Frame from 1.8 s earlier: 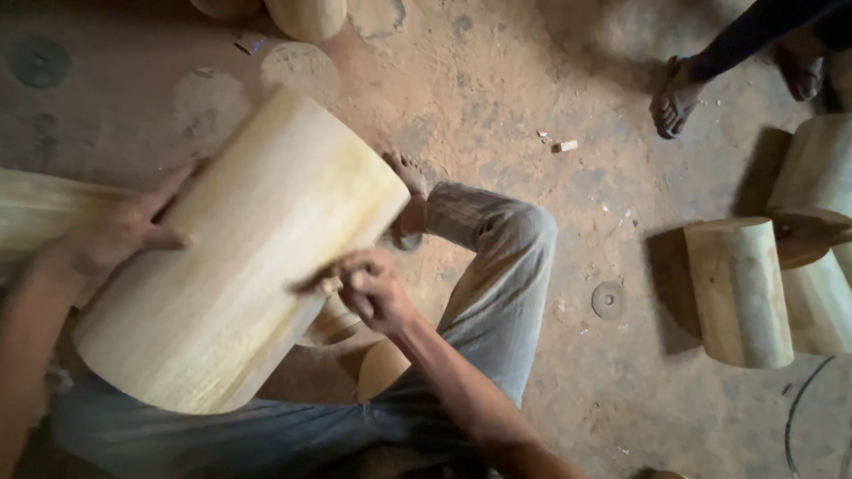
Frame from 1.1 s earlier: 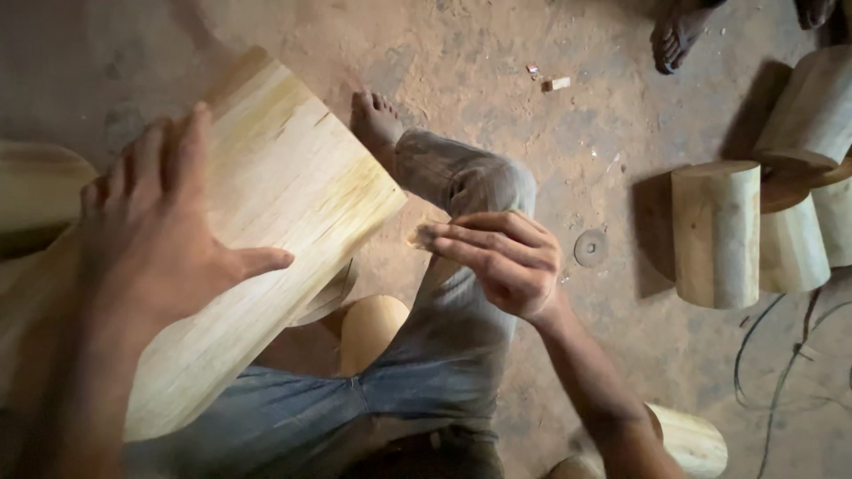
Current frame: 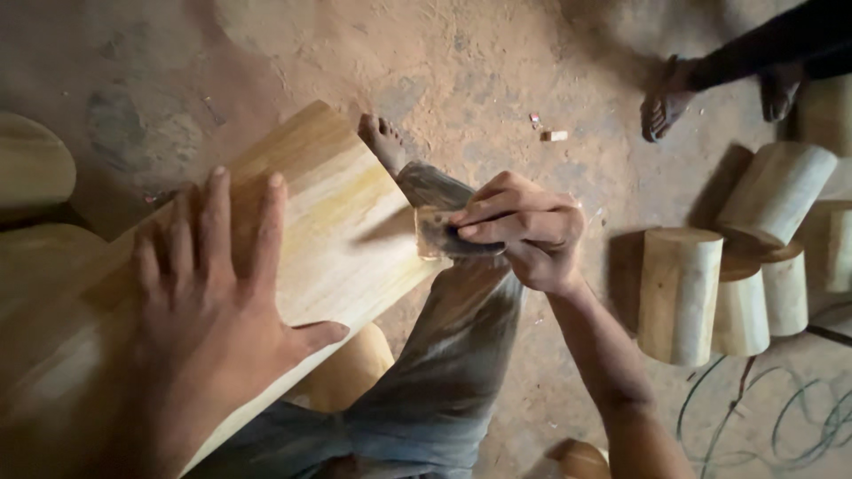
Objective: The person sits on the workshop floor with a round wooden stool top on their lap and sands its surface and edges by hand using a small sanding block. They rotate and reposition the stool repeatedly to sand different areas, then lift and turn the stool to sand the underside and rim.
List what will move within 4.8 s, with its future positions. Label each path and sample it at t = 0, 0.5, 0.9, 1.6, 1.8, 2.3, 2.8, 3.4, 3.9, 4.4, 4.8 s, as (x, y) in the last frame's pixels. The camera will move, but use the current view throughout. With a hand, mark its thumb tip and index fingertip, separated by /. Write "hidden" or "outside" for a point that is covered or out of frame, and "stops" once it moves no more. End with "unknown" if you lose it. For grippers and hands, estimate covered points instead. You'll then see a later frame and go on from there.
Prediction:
large pale wooden cylinder stool: (213, 299) (212, 280) (208, 276) (205, 279) (208, 281) (206, 269) (225, 267) (229, 284) (260, 305) (257, 341) (331, 350)
small dark scraper with putty: (450, 233) (436, 231) (431, 200) (428, 211) (431, 222) (430, 225) (418, 161) (530, 236) (405, 290) (322, 284) (473, 323)
left hand: (344, 330)/(270, 171) (347, 332)/(273, 168) (349, 322)/(272, 158) (353, 317)/(280, 161) (351, 318)/(277, 160) (345, 317)/(271, 163) (340, 314)/(265, 161) (321, 276)/(263, 162) (11, 311)/(60, 261) (41, 368)/(92, 312) (148, 412)/(190, 358)
right hand: (480, 231)/(467, 231) (471, 216)/(460, 221) (458, 230)/(453, 220) (448, 245)/(431, 221) (457, 261)/(433, 233) (437, 261)/(424, 232) (451, 163)/(442, 154) (547, 237)/(547, 224) (427, 296)/(437, 286) (349, 306)/(345, 296) (479, 346)/(483, 325)

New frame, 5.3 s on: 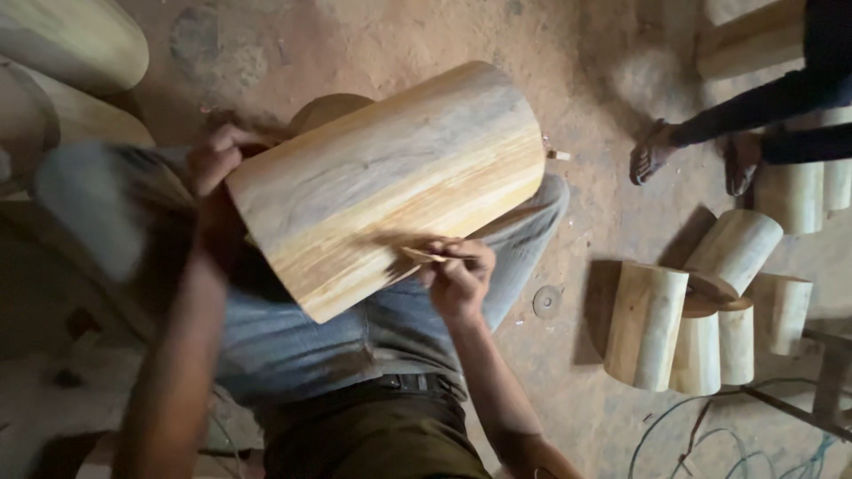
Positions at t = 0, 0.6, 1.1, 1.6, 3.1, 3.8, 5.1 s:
large pale wooden cylinder stool: (393, 186) (394, 191) (354, 167) (350, 158) (334, 171) (332, 175) (384, 161)
small dark scraper with putty: (433, 255) (482, 310) (440, 249) (457, 234) (411, 238) (403, 216) (507, 207)
left hand: (249, 143)/(283, 136) (406, 119)/(368, 122) (337, 123)/(333, 58) (311, 63)/(310, 69) (345, 169)/(303, 44) (340, 165)/(304, 48) (336, 111)/(338, 95)
right hand: (450, 259)/(451, 249) (491, 312)/(490, 300) (448, 253)/(438, 239) (468, 235)/(463, 227) (422, 256)/(414, 241) (422, 241)/(406, 222) (515, 222)/(514, 203)

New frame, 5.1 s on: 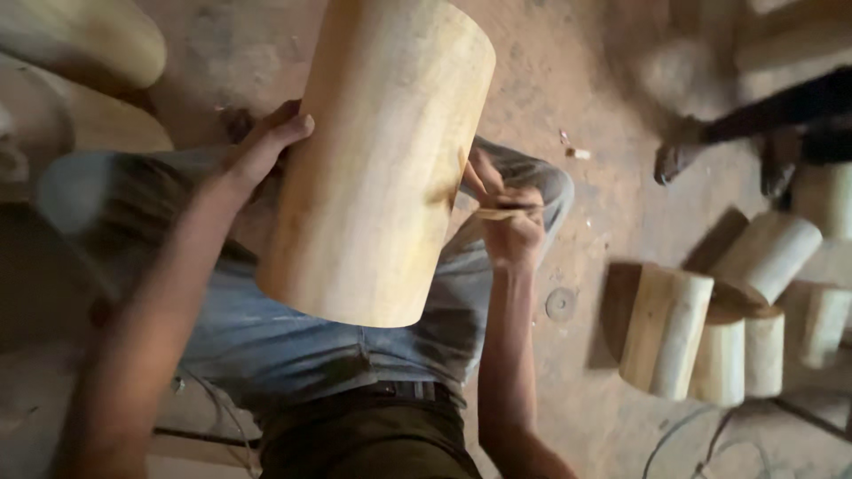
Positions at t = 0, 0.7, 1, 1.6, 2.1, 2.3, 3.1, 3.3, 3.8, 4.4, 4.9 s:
large pale wooden cylinder stool: (377, 160) (375, 200) (332, 272) (320, 159) (346, 195) (345, 200) (345, 193) (350, 206) (358, 192) (373, 189) (367, 193)
small dark scraper with putty: (506, 210) (541, 175) (473, 169) (505, 78) (557, 171) (584, 223) (610, 256) (556, 284) (449, 310) (348, 329) (322, 319)
left hand: (326, 107)/(334, 90) (275, 107)/(300, 131) (209, 134)/(264, 147) (252, 35)/(286, 80) (322, 182)/(292, 41) (341, 196)/(307, 45) (352, 75)/outside (398, 165)/(409, 32) (387, 122)/(409, 6) (398, 119)/(399, 6) (393, 116)/(404, 15)
right hand: (514, 226)/(513, 206) (537, 185)/(530, 176) (505, 176)/(492, 148) (515, 103)/(490, 88) (572, 186)/(571, 168) (602, 243)/(614, 224) (620, 275)/(633, 254) (580, 308)/(585, 286) (490, 334)/(486, 301) (371, 382)/(346, 381) (364, 327)/(335, 341)

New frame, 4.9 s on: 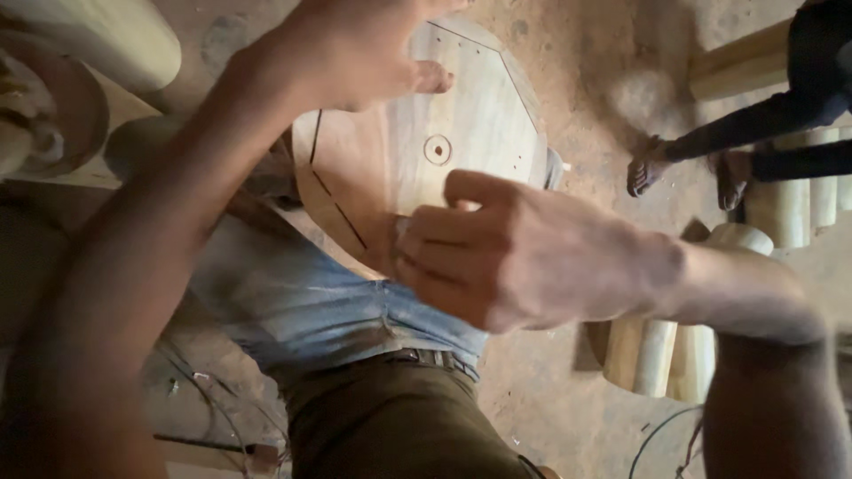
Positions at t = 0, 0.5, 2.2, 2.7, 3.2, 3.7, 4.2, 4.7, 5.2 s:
large pale wooden cylinder stool: (423, 152) (417, 152) hidden (404, 150) (404, 153) (403, 151) (395, 155) (391, 137) (407, 137)
small dark scraper with putty: (403, 239) (469, 264) (505, 270) (534, 269) (478, 268) (554, 226) (539, 209) (504, 165) (509, 202)
left hand: (454, 83)/(467, 4) (445, 87)/(435, 15) unknown
right hand: (437, 248)/(416, 257) (474, 283)/(474, 269) (521, 292)/(517, 277) (545, 275)/(543, 257) (485, 266)/(485, 261) (568, 239)/(565, 241) (574, 236)/(557, 217) (490, 222)/(503, 173) (459, 318)/(464, 282)

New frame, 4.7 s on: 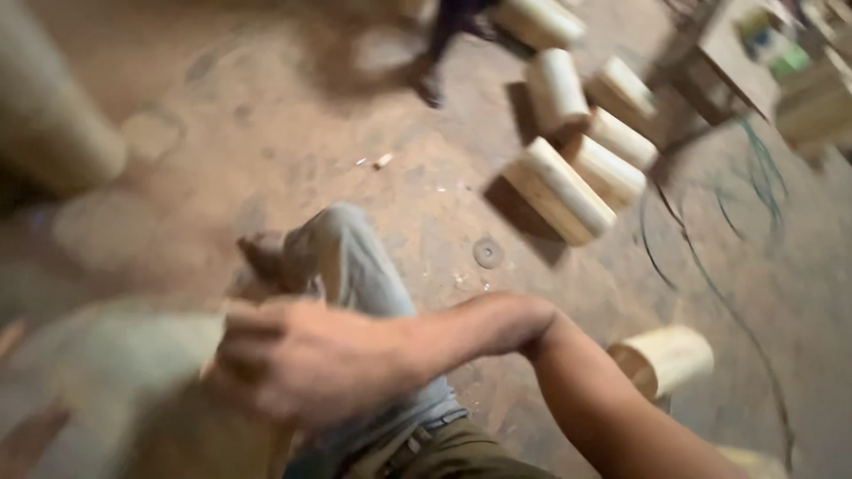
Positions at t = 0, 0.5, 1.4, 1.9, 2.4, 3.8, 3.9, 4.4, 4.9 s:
large pale wooden cylinder stool: (140, 412) (162, 385) (164, 414) (171, 410) (164, 414) (136, 410) (136, 402) (147, 411) (146, 409)
small dark scraper with putty: (217, 362) (254, 378) (319, 405) (218, 286) (214, 274) (172, 205) (202, 192) (319, 255) (281, 353)
left hand: (136, 346)/(73, 271) (159, 294)/(101, 227) (109, 374)/(40, 312) (101, 358)/(47, 306) (77, 353)/(35, 302) (16, 348)/outside (30, 319)/outside (96, 392)/(41, 307) (147, 392)/(31, 294)
right hand: (261, 404)/(220, 371) outside/(293, 467) (332, 381)/(325, 386) (256, 285)/(222, 289) (253, 253)/(235, 270) (197, 197)/(182, 204) (224, 187)/(212, 198) (335, 242)/(317, 236) (322, 340)/(283, 352)

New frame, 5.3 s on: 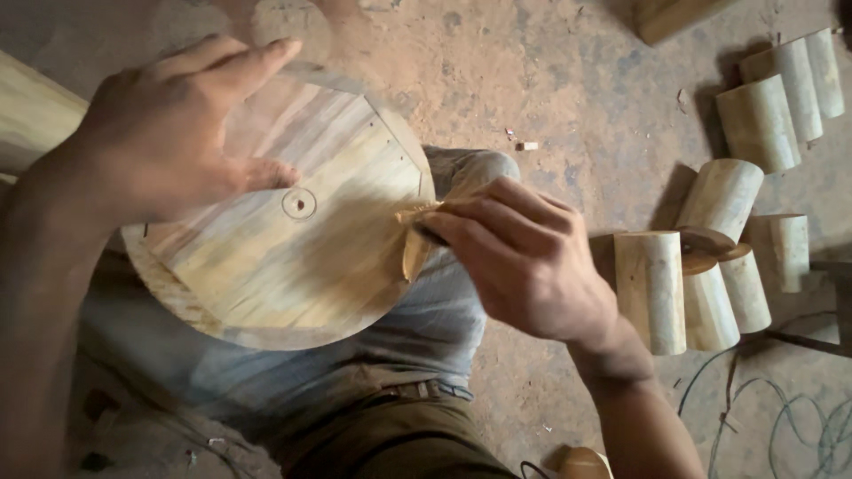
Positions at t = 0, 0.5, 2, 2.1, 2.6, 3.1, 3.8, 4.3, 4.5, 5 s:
large pale wooden cylinder stool: (281, 206) (283, 204) (262, 193) (257, 190) (261, 213) (276, 205) (315, 177) (324, 178) stops
small dark scraper with putty: (426, 224) (335, 349) (399, 202) (394, 221) (505, 197) (523, 165) outside (415, 267) (327, 278) (339, 342)
left hand: (292, 191)/(276, 42) (290, 189)/(273, 40) (266, 178)/(269, 43) (259, 176)/(257, 46) (268, 195)/(271, 39) (253, 161)/(282, 55) (243, 261)/(169, 185) (224, 169)/(196, 72) (215, 180)/(186, 64) (222, 171)/(201, 69)
right hand: (439, 233)/(437, 225) (349, 355)/(338, 342) (402, 235)/(411, 209) (396, 258)/(408, 230) (533, 202)/(520, 188) (540, 169)/(531, 154) outside (449, 258)/(439, 256) (363, 295)/(356, 287) (357, 353)/(336, 352)

